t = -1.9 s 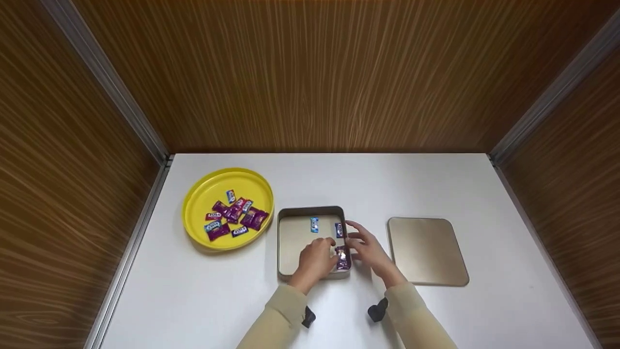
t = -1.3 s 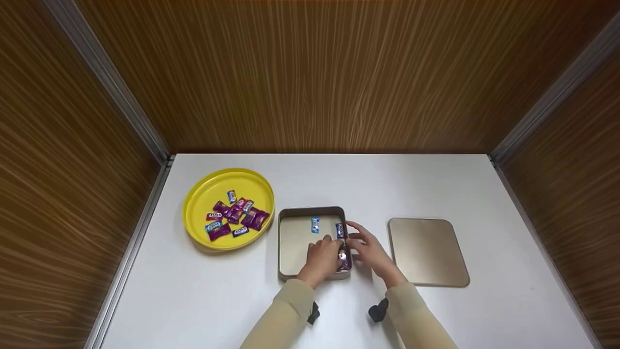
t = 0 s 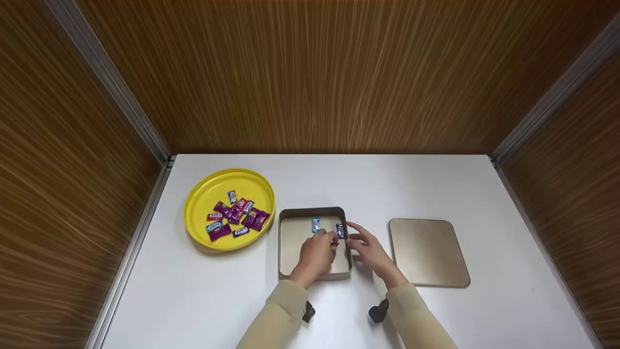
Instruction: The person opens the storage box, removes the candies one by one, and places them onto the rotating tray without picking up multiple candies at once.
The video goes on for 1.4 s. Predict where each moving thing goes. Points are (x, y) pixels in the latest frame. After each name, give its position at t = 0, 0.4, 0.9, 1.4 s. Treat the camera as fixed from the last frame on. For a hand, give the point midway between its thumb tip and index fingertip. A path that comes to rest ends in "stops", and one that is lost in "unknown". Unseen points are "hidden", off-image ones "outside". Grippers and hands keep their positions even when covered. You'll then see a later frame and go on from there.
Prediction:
purple wrapped candy: (334, 247) (326, 242) (302, 230) (272, 217)
left hand: (339, 244) (330, 235) (305, 222) (274, 209)

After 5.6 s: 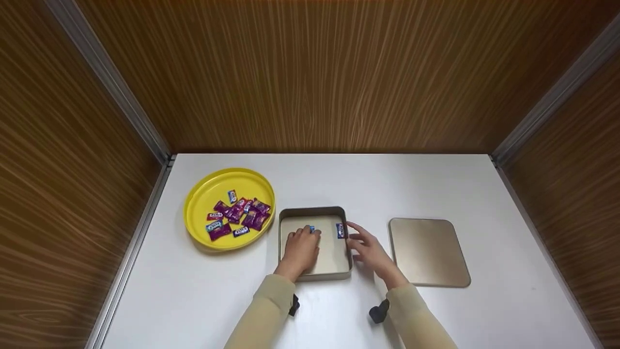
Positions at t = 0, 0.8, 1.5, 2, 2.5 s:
light blue wrapped candy: (312, 229) (310, 235) (313, 249) hidden hidden
left hand: (324, 237) (315, 241) (315, 242) (307, 239) (295, 224)

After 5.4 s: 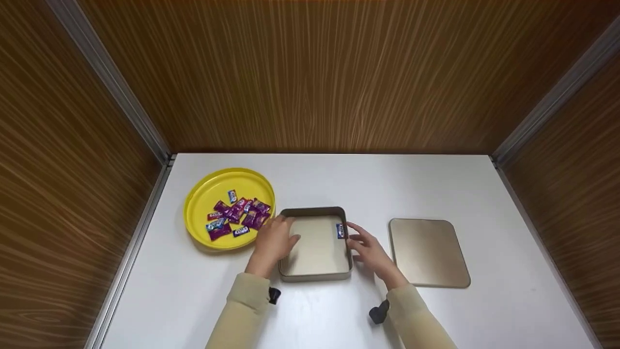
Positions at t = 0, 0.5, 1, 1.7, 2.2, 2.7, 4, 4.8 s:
left hand: (302, 225) (334, 239) (345, 234) (340, 243) (329, 247) (329, 246) (323, 245) (274, 216)

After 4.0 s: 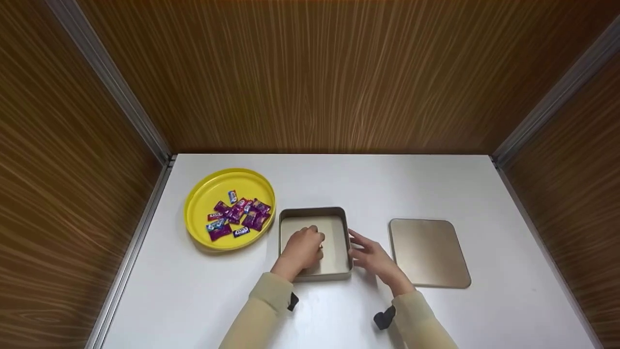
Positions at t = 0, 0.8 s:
left hand: (324, 245) (274, 216)

